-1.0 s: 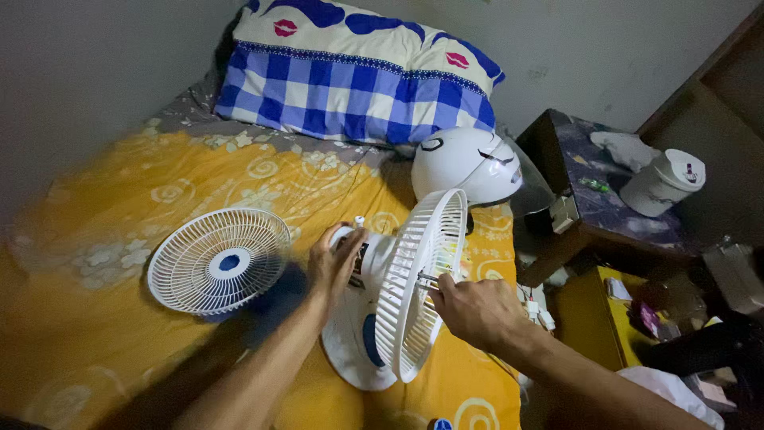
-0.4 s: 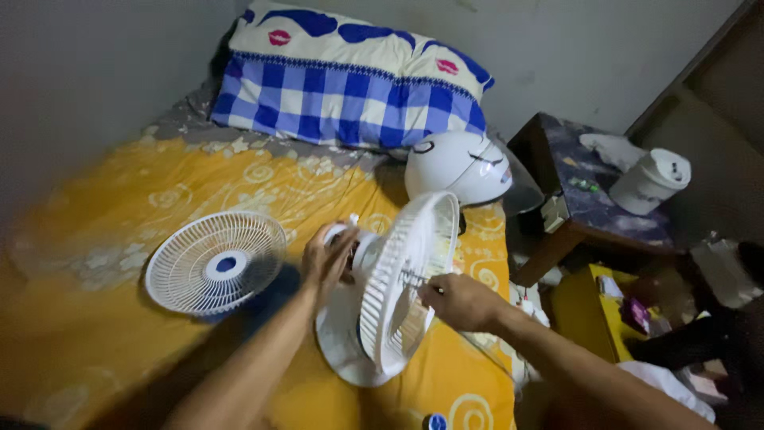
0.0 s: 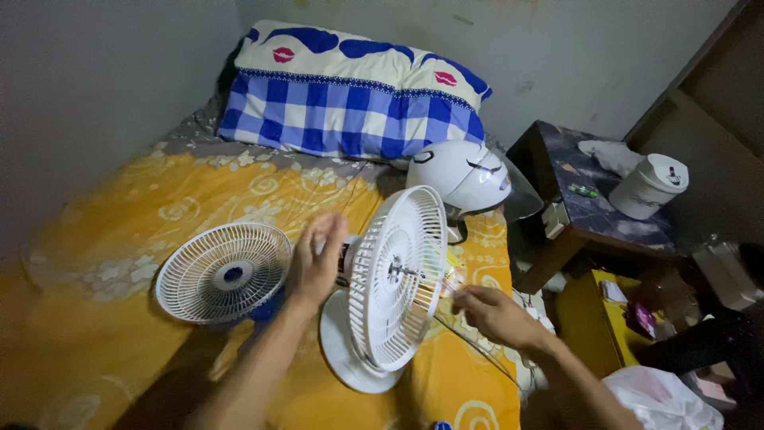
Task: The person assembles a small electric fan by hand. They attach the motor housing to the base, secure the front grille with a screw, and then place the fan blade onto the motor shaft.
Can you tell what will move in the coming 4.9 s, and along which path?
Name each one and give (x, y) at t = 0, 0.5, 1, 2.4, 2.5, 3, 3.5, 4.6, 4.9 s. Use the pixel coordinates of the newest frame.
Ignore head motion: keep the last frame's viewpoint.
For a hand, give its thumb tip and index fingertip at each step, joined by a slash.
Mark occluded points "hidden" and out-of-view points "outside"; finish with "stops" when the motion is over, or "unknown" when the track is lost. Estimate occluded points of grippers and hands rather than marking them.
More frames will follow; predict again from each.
white fan body with rear grille: (384, 281) (381, 262) (361, 254) (380, 253) (382, 255) (388, 262) (390, 264) (405, 274) (405, 274)
blue three-blade fan propeller: (263, 311) (263, 311) (263, 311) (263, 311) (263, 311) (263, 311) (264, 321) (330, 229) (423, 303)
black-handled screwdriver: (456, 294) (421, 356) stops
left hand: (338, 227)/(337, 218) (332, 234)/(337, 194) (315, 214)/(324, 180) (317, 197)/(324, 200) (320, 203)/(327, 198) (313, 213)/(333, 202) (329, 316)/(311, 280) (198, 208)/(215, 192) (318, 294)/(357, 292)
right hand: (459, 296)/(459, 315) (446, 335)/(449, 333) (418, 275)/(424, 261) (440, 274)/(451, 266) (442, 271)/(451, 257) (446, 284)/(455, 270) (449, 290)/(450, 277) (474, 252)/(430, 263) (511, 258)/(450, 278)

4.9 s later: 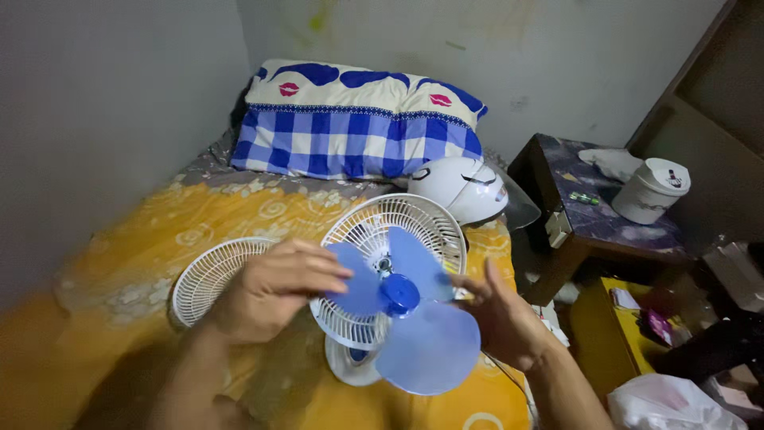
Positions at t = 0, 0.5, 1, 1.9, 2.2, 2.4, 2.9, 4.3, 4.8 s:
white fan body with rear grille: (382, 272) (382, 272) (382, 272) (382, 272) (382, 272) (382, 272) (382, 272) (364, 261) (382, 267)
blue three-blade fan propeller: (398, 295) (408, 296) (401, 303) (426, 332) (414, 304) (410, 286) (403, 277) (371, 252) (393, 259)
left hand: (311, 295)/(344, 291) (340, 323)/(362, 314) (349, 334)/(353, 296) (345, 388)/(378, 377) (378, 336)/(376, 303) (387, 311)/(382, 289) (353, 273)/(335, 243) (337, 226)/(326, 197) (366, 235)/(350, 204)
right hand: (489, 257)/(438, 281) (426, 300)/(450, 274) (417, 311)/(447, 276) (438, 341)/(490, 314) (426, 312)/(449, 286) (419, 294)/(438, 278) (411, 284)/(428, 268) (376, 257)/(423, 239) (405, 271)/(403, 250)

